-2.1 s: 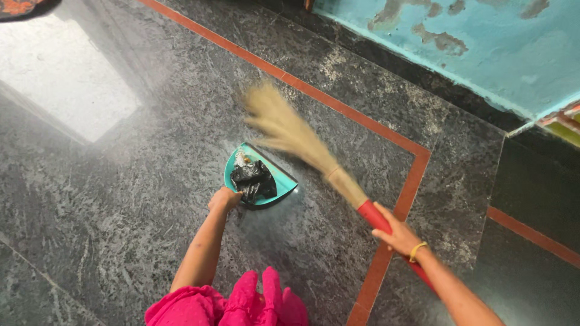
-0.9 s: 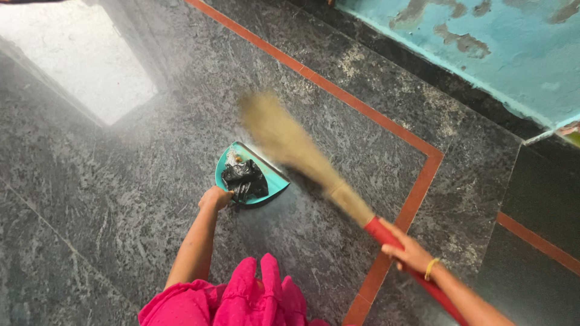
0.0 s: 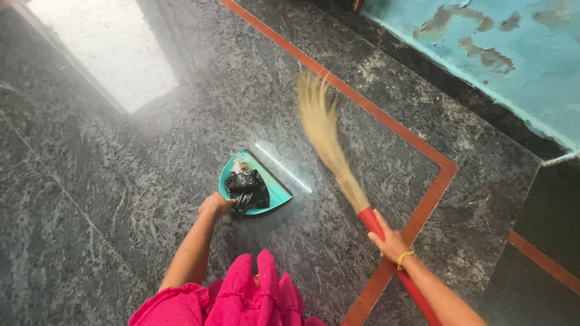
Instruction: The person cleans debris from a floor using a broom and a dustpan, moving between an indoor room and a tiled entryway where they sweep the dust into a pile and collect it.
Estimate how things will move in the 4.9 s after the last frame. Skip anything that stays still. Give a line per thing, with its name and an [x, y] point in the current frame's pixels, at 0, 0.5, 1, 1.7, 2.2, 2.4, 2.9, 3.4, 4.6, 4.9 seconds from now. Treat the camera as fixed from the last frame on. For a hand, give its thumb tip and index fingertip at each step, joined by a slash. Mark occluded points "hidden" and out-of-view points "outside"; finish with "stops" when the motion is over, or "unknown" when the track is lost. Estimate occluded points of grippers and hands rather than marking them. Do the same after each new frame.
grass broom with red handle: [355, 195] [341, 196] [333, 234] [371, 148] [343, 193] [364, 177] [348, 175] [327, 193] [372, 146] [340, 184]
teal dustpan holding trash: [252, 185] [217, 144] [194, 132] [248, 163] [248, 166] [246, 168] [229, 173] [211, 164] [243, 159] [246, 161]
left hand: [235, 200]/[222, 200] [206, 167]/[203, 173] [185, 161]/[185, 168] [233, 181]/[222, 179] [234, 182]/[221, 184] [231, 184]/[218, 186] [216, 191]/[202, 195] [203, 184]/[199, 193] [229, 175]/[217, 174] [231, 178]/[222, 185]
right hand: [370, 234]/[379, 208] [355, 234]/[361, 207] [364, 253]/[354, 228] [381, 183]/[393, 162] [364, 232]/[367, 206] [374, 213]/[385, 189] [364, 212]/[366, 189] [350, 221]/[346, 205] [378, 181]/[386, 169] [365, 215]/[372, 197]

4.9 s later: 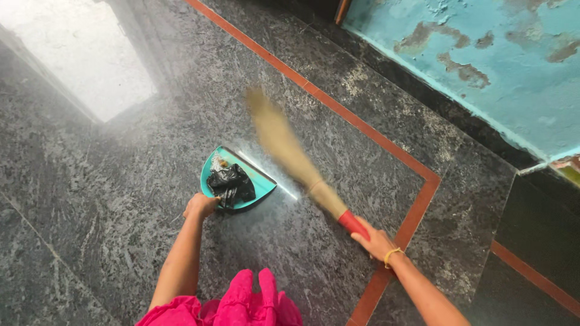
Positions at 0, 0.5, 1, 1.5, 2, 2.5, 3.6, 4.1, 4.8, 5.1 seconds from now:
grass broom with red handle: [332, 203] [339, 178] [349, 175] [364, 143] [298, 40] outside outside outside outside outside
teal dustpan holding trash: [235, 180] [222, 185] [211, 166] [232, 80] outside outside outside outside outside outside
left hand: [219, 199]/[210, 206] [208, 202]/[193, 208] [200, 185]/[194, 198] [218, 108]/[213, 118] [95, 37]/[90, 66] outside outside outside outside outside
right hand: [358, 235]/[363, 216] [349, 208]/[359, 193] [369, 210]/[371, 192] [395, 177]/[397, 157] [366, 65]/[348, 46] outside outside outside outside outside

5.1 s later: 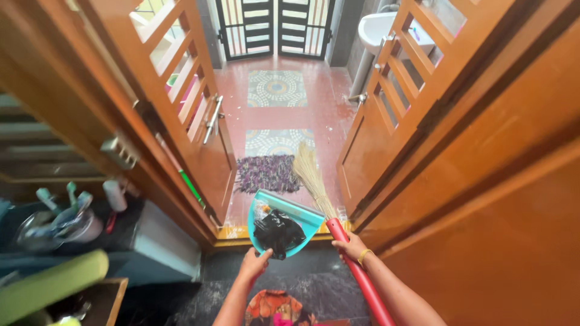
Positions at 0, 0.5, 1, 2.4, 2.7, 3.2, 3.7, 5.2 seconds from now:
grass broom with red handle: [333, 220] [322, 152] [324, 109] [360, 53] [363, 55] [376, 48] [374, 51] [371, 6]
teal dustpan holding trash: [283, 225] [282, 131] [272, 67] outside outside outside outside outside
slatted wooden door leaf with small latch: [403, 104] [403, 104] [403, 104] [403, 104] [403, 104] [403, 104] [403, 104] [432, 72]
left hand: [271, 250]/[265, 253] [272, 164]/[270, 169] [266, 103]/[265, 107] [337, 14]/[335, 18] [345, 14]/[342, 17] [341, 11]/[340, 13] [341, 9]/[339, 10] [369, 10]/[371, 7]
right hand: [330, 241]/[334, 235] [321, 159]/[319, 157] [310, 97]/[305, 103] [358, 53]/[357, 51] [365, 51]/[362, 49] [377, 48]/[369, 44] [372, 51]/[367, 48] [370, 76]/[371, 80]

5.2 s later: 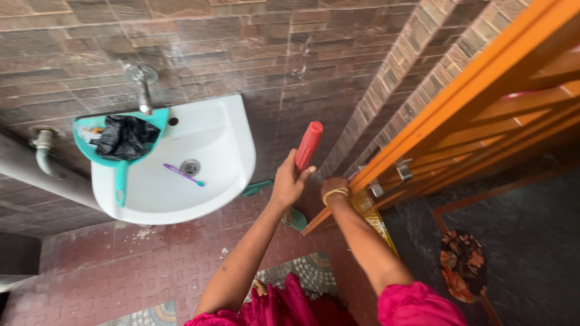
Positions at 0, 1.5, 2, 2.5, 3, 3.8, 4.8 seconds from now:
grass broom with red handle: [304, 158] [493, 318] outside [412, 281] [362, 237] [342, 279] [324, 237]
slatted wooden door leaf with small latch: [444, 136] [535, 298] stops
left hand: [315, 167]/[303, 158] outside/[486, 308] outside [416, 296]/[414, 270] [366, 251]/[362, 222] [317, 249]/[324, 239] [302, 269]/[303, 260]
right hand: [326, 188]/[330, 188] outside outside [481, 298]/outside [374, 229]/[368, 225] [324, 272]/[327, 282] [355, 310]/[363, 288]

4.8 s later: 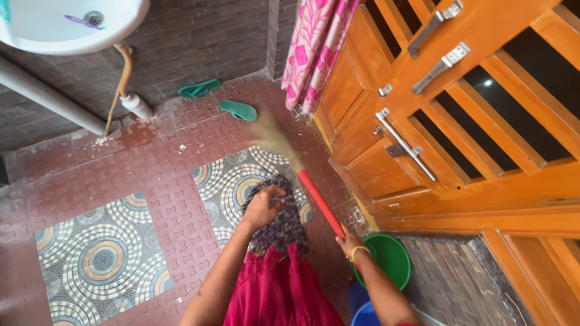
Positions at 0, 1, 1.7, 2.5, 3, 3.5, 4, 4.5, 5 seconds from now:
grass broom with red handle: [304, 177] [326, 193] [341, 186] [336, 190] [275, 181] [284, 205] [314, 154] [320, 150] [297, 157]
green flip-flop: [238, 110] [238, 110] [238, 110] [238, 110] [238, 110] [238, 110] [238, 110] [238, 110] [246, 150]
left hand: [282, 201]/[282, 193] [277, 211]/[274, 204] [283, 212]/[283, 206] [282, 207]/[280, 203] [284, 210]/[282, 205] [282, 209]/[279, 204] [282, 213]/[279, 208] [279, 209]/[278, 205] [277, 201]/[275, 198]
right hand: [336, 237]/[342, 218] [327, 231]/[330, 223] [345, 225]/[351, 217] [340, 229]/[345, 217] [332, 226]/[330, 209] [304, 239]/[304, 227] [341, 199]/[344, 183] [351, 187]/[348, 178] [344, 187]/[340, 173]

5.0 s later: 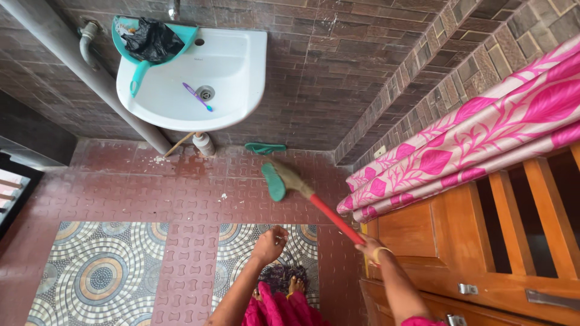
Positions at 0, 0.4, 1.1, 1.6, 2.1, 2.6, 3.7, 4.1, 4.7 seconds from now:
grass broom with red handle: [317, 201] [303, 198] [275, 144] [274, 146] [303, 141] [302, 137] [296, 148] [284, 130] [298, 172]
green flip-flop: [273, 181] [241, 176] [241, 176] [241, 176] [241, 176] [261, 170] [268, 158] [257, 151] [264, 175]
green flip-flop: [265, 148] [265, 148] [265, 148] [265, 148] [265, 148] [265, 148] [269, 150] [253, 148] [251, 161]
left hand: [285, 238]/[285, 234] [285, 221]/[286, 215] [285, 177]/[278, 161] [266, 171]/[264, 157] [267, 163]/[268, 162] [263, 183]/[265, 175] [274, 159]/[268, 152] [262, 154]/[253, 149] [263, 169]/[251, 164]
right hand: [353, 246]/[354, 230] [310, 232]/[315, 224] [304, 124]/[290, 124] [272, 137]/[276, 137] [294, 141]/[300, 139] [294, 138]/[301, 132] [287, 150]/[295, 146] [278, 135]/[283, 131] [295, 170]/[291, 169]

